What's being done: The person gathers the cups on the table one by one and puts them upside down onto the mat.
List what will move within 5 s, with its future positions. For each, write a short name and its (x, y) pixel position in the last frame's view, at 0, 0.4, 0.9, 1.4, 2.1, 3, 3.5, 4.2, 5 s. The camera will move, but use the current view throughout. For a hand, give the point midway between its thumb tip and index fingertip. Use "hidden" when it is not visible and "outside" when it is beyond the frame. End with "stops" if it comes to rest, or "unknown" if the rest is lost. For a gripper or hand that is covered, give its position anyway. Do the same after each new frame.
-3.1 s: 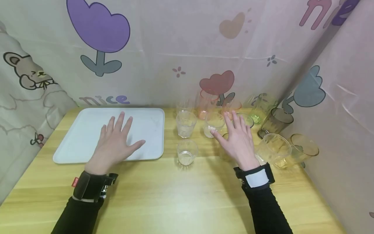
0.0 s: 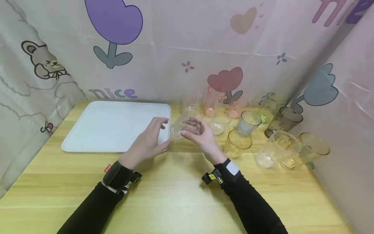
short clear glass: (183, 125) (168, 121) (166, 121) (151, 105) (110, 92) (98, 103) stops
left hand: (171, 131) (168, 125) (166, 122) (150, 105) (109, 86) (95, 97) (95, 96) (114, 88) (163, 116)
right hand: (188, 125) (177, 122) (173, 123) (168, 137) (163, 153) (163, 153) (163, 153) (163, 135) (196, 109)

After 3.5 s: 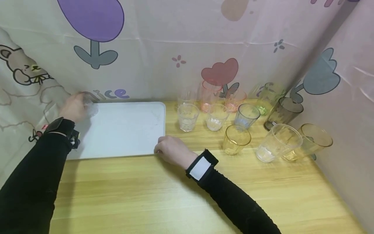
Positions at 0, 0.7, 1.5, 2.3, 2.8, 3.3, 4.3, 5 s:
clear faceted glass: (188, 118) (188, 118) (188, 118) (188, 118) (186, 118) (186, 118) (178, 116) (167, 117)
left hand: (83, 99) (101, 89) (155, 116) (168, 149) (167, 150) (167, 150) (169, 121) (168, 119)
right hand: (158, 155) (156, 137) (190, 107) (194, 113) (192, 116) (192, 116) (187, 111) (180, 113)

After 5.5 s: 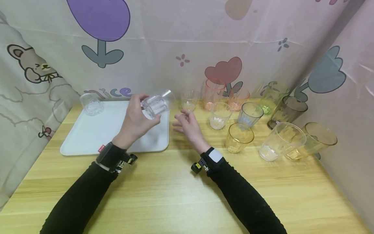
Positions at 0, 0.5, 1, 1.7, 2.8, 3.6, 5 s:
clear faceted glass: (158, 104) (124, 97) (98, 96) (85, 110) (87, 116) stops
left hand: (155, 106) (126, 94) (93, 90) (82, 104) (80, 105) (138, 105) (172, 131)
right hand: (180, 113) (171, 133) (168, 141) (168, 140) (167, 141) (175, 117) (194, 99)

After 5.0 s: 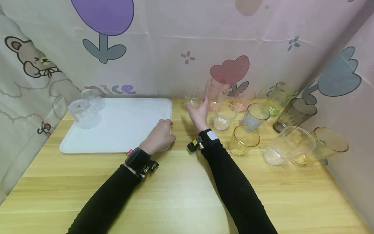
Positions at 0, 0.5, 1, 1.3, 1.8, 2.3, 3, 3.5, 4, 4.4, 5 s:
tall clear glass: (193, 98) (193, 97) (193, 97) (192, 99) (190, 96) (182, 96) (167, 103) (156, 98) (128, 97) (100, 107) (84, 120)
left hand: (174, 131) (173, 131) (173, 131) (173, 132) (173, 128) (167, 109) (166, 105) (155, 96) (123, 95) (98, 102) (82, 114)
right hand: (198, 99) (196, 97) (195, 96) (195, 97) (197, 93) (185, 91) (171, 97) (175, 98) (173, 116) (173, 121) (172, 128)

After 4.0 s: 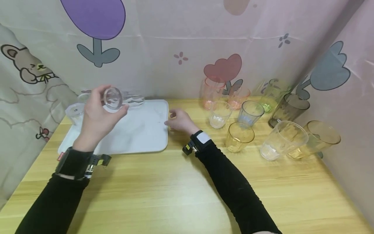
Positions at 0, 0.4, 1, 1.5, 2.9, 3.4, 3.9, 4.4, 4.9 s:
tall clear glass: (122, 99) (95, 109) (80, 123) (75, 134) hidden (69, 136) stops
left hand: (118, 97) (93, 104) (78, 117) (72, 123) (82, 109) (142, 110) (170, 136) (167, 143) (166, 143)
right hand: (169, 116) (169, 121) (168, 128) (168, 129) (167, 119) (183, 114) (222, 114) (248, 126) (249, 133)

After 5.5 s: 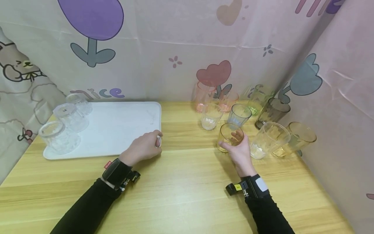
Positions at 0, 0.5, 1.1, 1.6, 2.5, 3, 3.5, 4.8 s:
short amber glass: (230, 138) (227, 133) (205, 119) (180, 119) (158, 111) (144, 98) (126, 91) (102, 104)
left hand: (161, 144) (161, 143) (162, 142) (169, 127) (156, 115) (141, 99) (123, 83) (99, 95)
right hand: (233, 137) (231, 132) (213, 118) (185, 116) (167, 118) (164, 129) (161, 139) (161, 140)

